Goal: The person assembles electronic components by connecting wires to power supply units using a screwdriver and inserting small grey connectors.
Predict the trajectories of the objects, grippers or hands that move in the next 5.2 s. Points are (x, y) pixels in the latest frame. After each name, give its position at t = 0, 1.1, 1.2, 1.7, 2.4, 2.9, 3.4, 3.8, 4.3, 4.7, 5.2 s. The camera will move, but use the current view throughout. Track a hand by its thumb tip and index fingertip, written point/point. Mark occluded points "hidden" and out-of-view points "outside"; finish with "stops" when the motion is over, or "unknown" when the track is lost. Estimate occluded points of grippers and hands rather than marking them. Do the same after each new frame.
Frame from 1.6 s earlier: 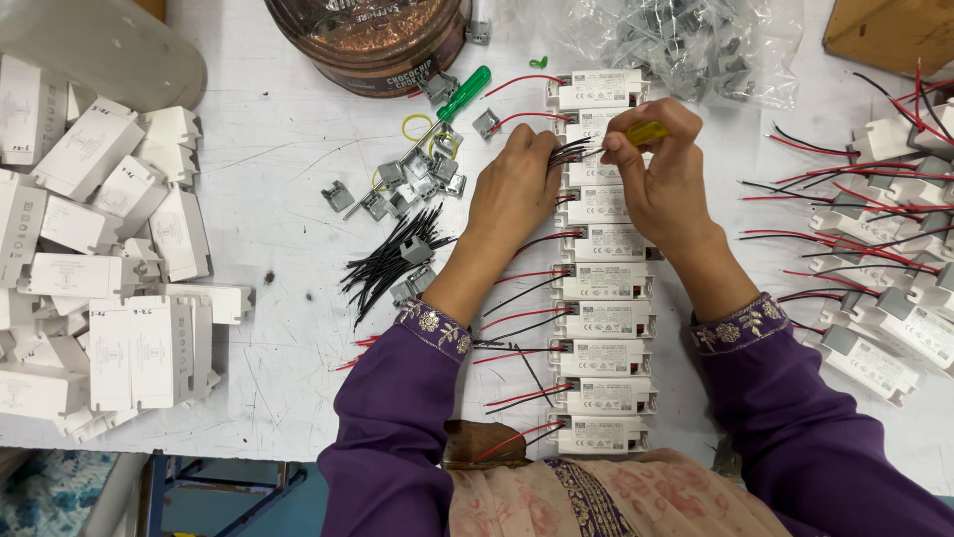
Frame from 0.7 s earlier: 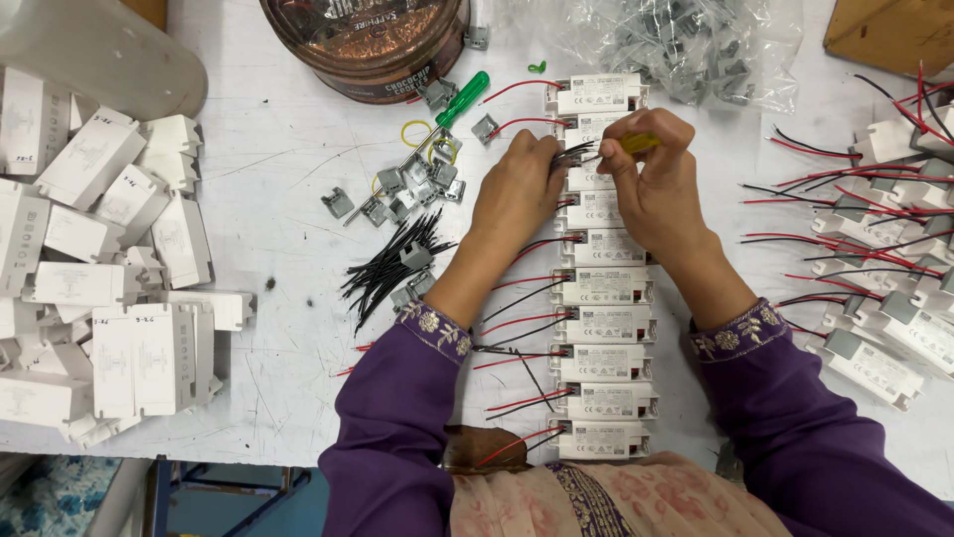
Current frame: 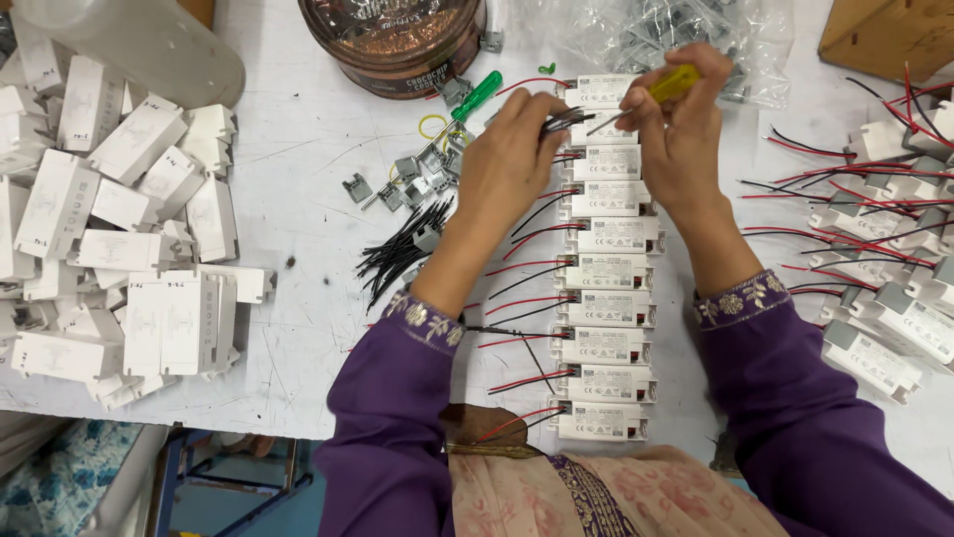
yellow-handled screwdriver: (644, 100) (626, 75) (625, 75) (638, 62) (639, 3) outside outside outside outside outside outside
small bunch of black wires: (560, 121) (565, 88) (564, 88) (565, 91) (546, 13) outside outside (544, 0) (545, 0) (549, 0) (499, 25)
left hand: (560, 136)/(557, 119) (562, 115)/(547, 101) (563, 115)/(547, 99) (568, 108)/(553, 103) (557, 41)/(546, 33) (557, 20)/(539, 17) (561, 36)/(544, 30) (554, 34)/(539, 31) (556, 34)/(541, 30) (557, 32)/(543, 31) (512, 16)/(513, 34)
right hand: (638, 84)/(674, 65) (611, 65)/(646, 44) (612, 65)/(644, 46) (624, 47)/(664, 23) outside outside outside outside outside outside outside

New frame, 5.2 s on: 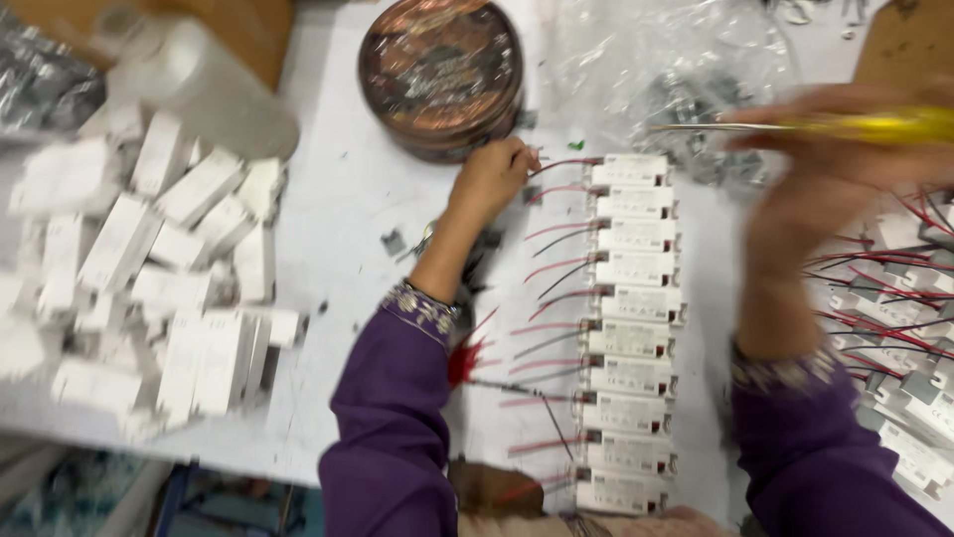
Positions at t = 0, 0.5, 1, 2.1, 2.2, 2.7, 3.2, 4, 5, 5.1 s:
yellow-handled screwdriver: (820, 128) (807, 317) (755, 360) (736, 369) stops
small bunch of black wires: (525, 160) (401, 414) (412, 493) stops
handful of small grey connectors: (444, 239) (444, 239) (444, 239) (419, 254) (398, 275) (425, 310) (440, 203) (395, 237) (379, 195) (375, 192)
left hand: (534, 150)/(534, 163) (449, 284)/(436, 287) (413, 281)/(422, 267) (415, 268)/(420, 254) (374, 282)/(396, 277) (448, 318)/(435, 317) (448, 218)/(420, 205) (384, 225)/(389, 213) (383, 208)/(374, 194) (375, 199)/(373, 188)
right hand: (791, 145)/(797, 117) (800, 310)/(827, 265) (741, 334)/(775, 299) (674, 422)/(687, 395) (671, 423)/(683, 396) (674, 440)/(680, 417) (703, 470)/(712, 439) (707, 464)/(722, 436) (691, 468)/(700, 439) (692, 473)/(701, 441)

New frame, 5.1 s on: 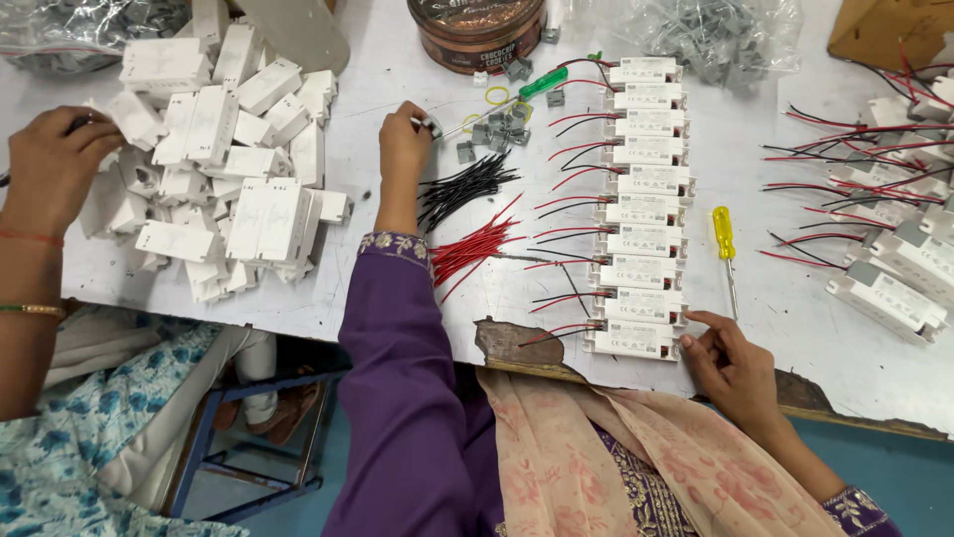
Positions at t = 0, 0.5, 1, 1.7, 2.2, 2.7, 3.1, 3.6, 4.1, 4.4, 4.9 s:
handful of small grey connectors: (423, 127) (484, 133) (503, 128) (494, 137) (447, 147) (553, 302) (534, 311) (525, 327) hidden hidden hidden
left hand: (424, 126)/(424, 117) (476, 99)/(470, 103) (513, 108)/(495, 101) (507, 147)/(491, 129) (425, 123)/(443, 127) (555, 261)/(568, 260) (520, 269)/(552, 276) (555, 332)/(557, 321) (567, 324)/(560, 317) stops
right hand: (686, 341)/(694, 313) (681, 340)/(687, 313) (690, 337)/(697, 312) (686, 335)/(692, 313) (691, 330)/(693, 308) (578, 273)/(573, 237) (605, 285)/(598, 257) (613, 329)/(600, 301) (598, 335)/(588, 310) (600, 337)/(587, 310) (601, 342)/(592, 322)

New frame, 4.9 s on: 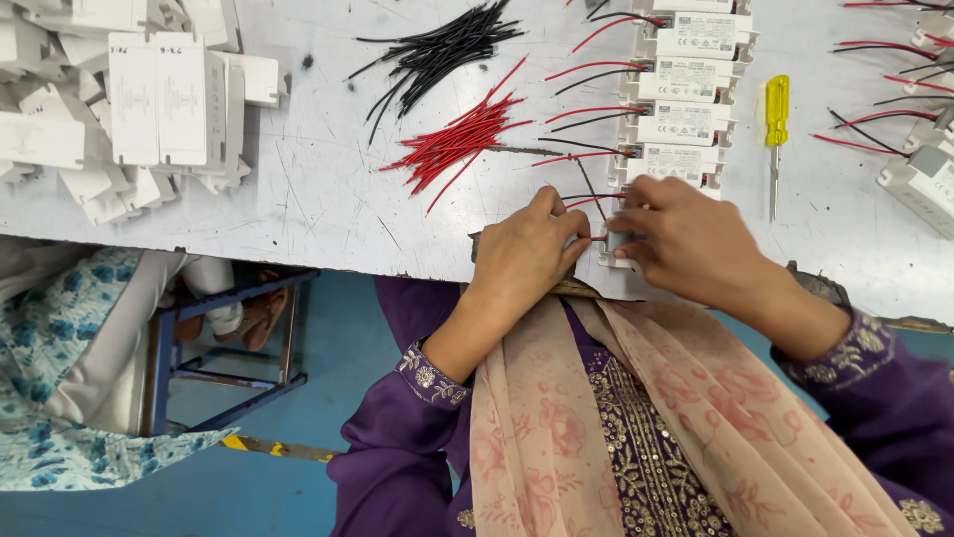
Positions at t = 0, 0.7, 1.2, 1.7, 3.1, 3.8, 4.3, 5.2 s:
handful of small grey connectors: hidden hidden (559, 227) (573, 217) (605, 237) (586, 234) hidden hidden
white power supply unit with leads: (656, 245) (656, 232) (651, 247) (637, 235) outside stops
white power supply unit with leads: (674, 197) (674, 197) (674, 197) (674, 197) (674, 197) (674, 197) (668, 204) (679, 216)
left hand: (587, 241)/(581, 230) (587, 245)/(577, 235) (601, 235)/(595, 230) (616, 231)/(610, 226) (605, 186)/(616, 190) (589, 194)/(611, 179) (621, 199)/(612, 192) (623, 218)/(612, 212)
right hand: (623, 254)/(614, 229) (615, 179)/(626, 226) (629, 252)/(617, 206) (610, 255)/(622, 219) (639, 214)/(631, 178) (682, 201)/(680, 171) (657, 209)/(651, 183) (651, 225)/(643, 200)

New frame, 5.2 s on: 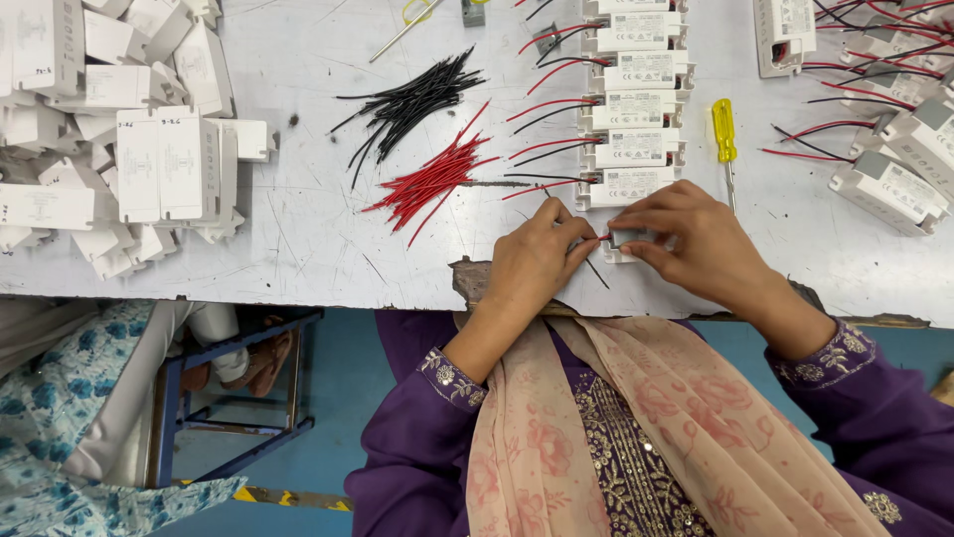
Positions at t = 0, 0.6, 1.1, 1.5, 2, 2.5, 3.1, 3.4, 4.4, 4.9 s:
handful of small grey connectors: hidden hidden hidden (590, 252) (512, 246) (411, 277) hidden hidden hidden hidden
white power supply unit with leads: (648, 239) (667, 237) (670, 241) (679, 239) (714, 235) outside stops
left hand: (596, 244)/(586, 238) (609, 256)/(599, 250) (616, 257)/(603, 253) (616, 253)/(602, 249) (539, 229)/(539, 236) (441, 257)/(440, 259) (217, 329)/(219, 331) (199, 340)/(203, 340) (181, 316)/(184, 316) (156, 334)/(161, 333)
right hand: (623, 250)/(613, 226) (754, 155)/(741, 208) (715, 166)/(720, 226) (767, 139)/(770, 201) (700, 256)/(709, 201) outside (528, 255)/(543, 218) (529, 256)/(542, 223) (607, 252)/(614, 223) (629, 256)/(630, 226)

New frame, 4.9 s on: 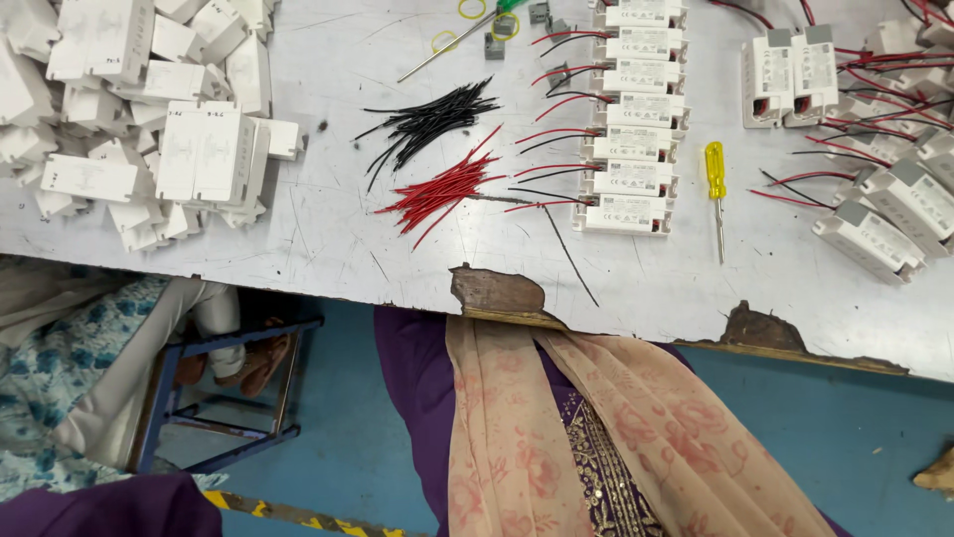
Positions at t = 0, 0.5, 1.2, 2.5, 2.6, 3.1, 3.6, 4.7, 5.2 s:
handful of small grey connectors: hidden hidden (567, 278) hidden hidden hidden hidden (543, 238) (535, 250)
white power supply unit with leads: (625, 215) (625, 215) (625, 215) (642, 252) (643, 252) (637, 254) (632, 238) (704, 171) hidden
left hand: (191, 296)/(194, 298) (205, 293)/(207, 295) (561, 232)/(600, 234) (592, 243)/(588, 239) (592, 245)/(588, 240) (591, 250)/(585, 241) (610, 258)/(594, 216) (567, 212)/(571, 208) (525, 217)/(547, 214)
right hand: (637, 274)/(640, 248) (660, 282)/(661, 256) (628, 274)/(629, 239) (616, 259)/(608, 228) (613, 258)/(608, 228) (606, 263)/(610, 237) (616, 248)/(618, 215) (704, 178)/(728, 157) unknown

